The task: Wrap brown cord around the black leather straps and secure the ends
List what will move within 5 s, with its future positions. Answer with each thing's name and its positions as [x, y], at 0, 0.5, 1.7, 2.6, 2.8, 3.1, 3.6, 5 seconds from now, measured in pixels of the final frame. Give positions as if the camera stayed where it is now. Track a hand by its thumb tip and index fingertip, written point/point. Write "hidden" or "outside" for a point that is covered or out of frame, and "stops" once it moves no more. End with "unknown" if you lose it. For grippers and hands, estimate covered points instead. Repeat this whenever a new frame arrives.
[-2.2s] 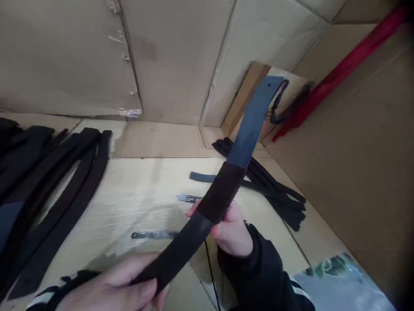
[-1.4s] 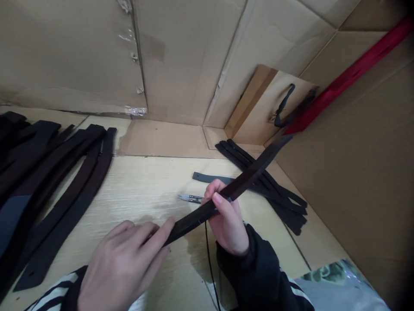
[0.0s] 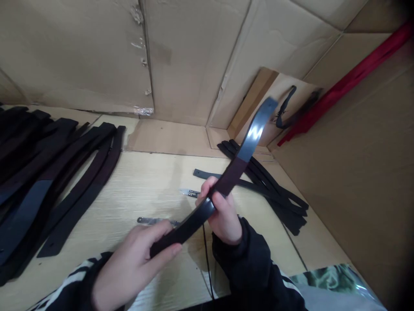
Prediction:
curved black leather strap: [223, 186] [230, 193] [225, 197] [227, 194] [226, 201] [233, 194] [230, 195] [218, 189]
dark brown cord: [206, 244] [207, 241] [206, 248] [203, 243] [202, 255] [202, 247] [204, 247] [198, 255]
left hand: [182, 243]/[177, 250] [183, 240]/[176, 244] [187, 251]/[189, 257] [186, 239]/[173, 239] [179, 232]/[198, 284] [191, 243]/[179, 254] [193, 243]/[181, 247] [196, 250]/[179, 262]
right hand: [212, 193]/[206, 197] [200, 195]/[203, 200] [205, 198]/[210, 207] [205, 193]/[208, 206] [209, 208]/[208, 215] [205, 201]/[206, 214] [206, 196]/[205, 210] [197, 205]/[197, 208]

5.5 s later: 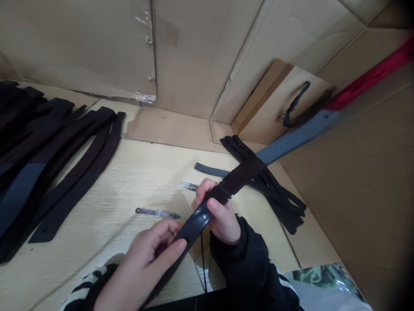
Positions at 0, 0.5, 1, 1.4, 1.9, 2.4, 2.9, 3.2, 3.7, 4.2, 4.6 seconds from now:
curved black leather strap: [226, 187] [226, 196] [233, 190] [230, 197] [228, 189] [228, 188] [218, 190] [222, 180] [224, 188] [221, 195] [224, 181]
dark brown cord: [202, 248] [203, 253] [202, 247] [201, 250] [200, 248] [202, 241] [201, 246] [200, 236] [199, 245] [198, 246] [200, 239]
left hand: [188, 237]/[185, 241] [192, 247]/[188, 245] [185, 227]/[187, 254] [175, 241]/[187, 262] [181, 243]/[191, 242] [176, 243]/[179, 249] [177, 239]/[181, 249] [173, 235]/[172, 227] [185, 240]/[180, 242] [179, 226]/[184, 254] [172, 232]/[172, 225]
right hand: [205, 200]/[199, 202] [237, 193]/[202, 210] [211, 214]/[198, 208] [204, 215]/[198, 217] [200, 205]/[192, 214] [201, 202]/[192, 204] [206, 216]/[188, 199] [200, 204]/[190, 203] [204, 210]/[186, 198] [206, 223]/[187, 206] [199, 207]/[188, 206]

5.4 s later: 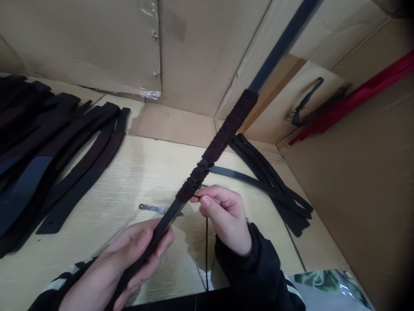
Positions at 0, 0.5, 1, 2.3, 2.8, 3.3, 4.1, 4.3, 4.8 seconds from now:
curved black leather strap: [207, 162] [184, 162] [183, 172] [198, 178] [208, 174] [227, 196] [207, 173] [202, 174] [212, 183]
dark brown cord: [207, 233] [207, 234] [211, 237] [207, 246] [204, 243] [201, 255] [203, 245] [202, 242] [202, 246]
left hand: [155, 224]/[164, 259] [146, 221]/[152, 264] [179, 226]/[186, 213] [174, 227]/[172, 229] [174, 228]/[182, 222] [172, 238]/[179, 243] [159, 224]/[183, 258] [172, 235]/[173, 225] [166, 224]/[184, 246]
right hand: [199, 200]/[196, 198] [197, 201]/[192, 200] [194, 206]/[191, 204] [185, 213]/[179, 205] [189, 206]/[183, 207] [185, 229]/[175, 222] [192, 210]/[184, 212] [191, 203]/[182, 198] [188, 210]/[186, 208]

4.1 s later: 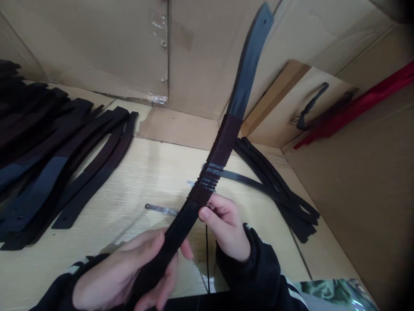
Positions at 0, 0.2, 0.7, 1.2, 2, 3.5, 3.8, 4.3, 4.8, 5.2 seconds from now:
curved black leather strap: [211, 175] [206, 175] [216, 184] [211, 171] [236, 199] [209, 192] [208, 199] [213, 188] [223, 192] [223, 192]
dark brown cord: [206, 242] [206, 240] [206, 243] [204, 244] [202, 214] [204, 247] [203, 247] [203, 249] [207, 246] [210, 247]
left hand: [165, 221]/[187, 255] [177, 232]/[177, 223] [172, 221]/[187, 244] [180, 232]/[173, 219] [179, 265]/[186, 235] [171, 223]/[189, 235] [172, 231]/[184, 244] [176, 229]/[195, 252] [182, 241]/[193, 256] [173, 244]/[183, 278]
right hand: [197, 209]/[189, 210] [195, 202]/[187, 198] [193, 209]/[191, 207] [197, 203]/[184, 195] [194, 204]/[189, 212] [195, 208]/[184, 207] [196, 216]/[184, 199] [193, 219]/[180, 215] [198, 215]/[201, 215] [204, 212]/[202, 211]

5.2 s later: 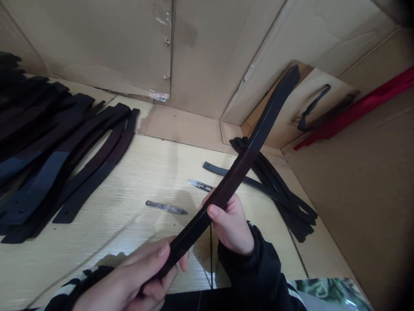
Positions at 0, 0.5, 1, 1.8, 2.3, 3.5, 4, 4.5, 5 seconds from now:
curved black leather strap: [225, 190] [208, 190] [208, 180] [241, 200] [238, 197] [221, 226] [212, 233] [218, 247] [262, 254]
dark brown cord: [212, 244] [210, 244] [213, 243] [215, 248] [217, 250] [199, 263] [198, 270] [203, 285] [233, 268]
left hand: [175, 240]/[184, 274] [160, 239]/[150, 285] [159, 236]/[168, 270] [185, 255]/[182, 244] [187, 241]/[177, 232] unknown
right hand: [206, 209]/[204, 208] [208, 210]/[194, 203] [206, 210]/[187, 197] [194, 223]/[202, 221] [206, 216]/[199, 214] [215, 220]/[196, 225] [219, 236]/[193, 225] [223, 252]/[211, 230] [263, 239]/[250, 230]

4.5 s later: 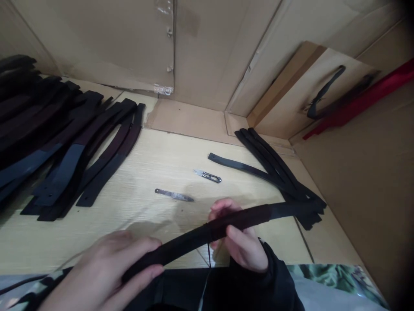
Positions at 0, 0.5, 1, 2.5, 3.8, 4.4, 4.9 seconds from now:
curved black leather strap: [223, 225] [264, 230] [280, 236] [244, 238] [286, 277] [300, 297] [281, 300]
dark brown cord: [210, 255] [237, 241] [250, 250] [224, 252] [258, 291] [266, 301] [260, 307]
left hand: [160, 263]/[165, 247] [194, 270]/[195, 280] [183, 267]/[217, 303] [185, 288]/[186, 296] [221, 271]/outside [228, 288]/outside outside
right hand: [227, 228]/[216, 211] [265, 216]/[253, 210] [299, 234]/[272, 226] [256, 224]/[244, 213] [300, 267]/[284, 257] [313, 297]/[295, 269] [294, 278]/[289, 267]

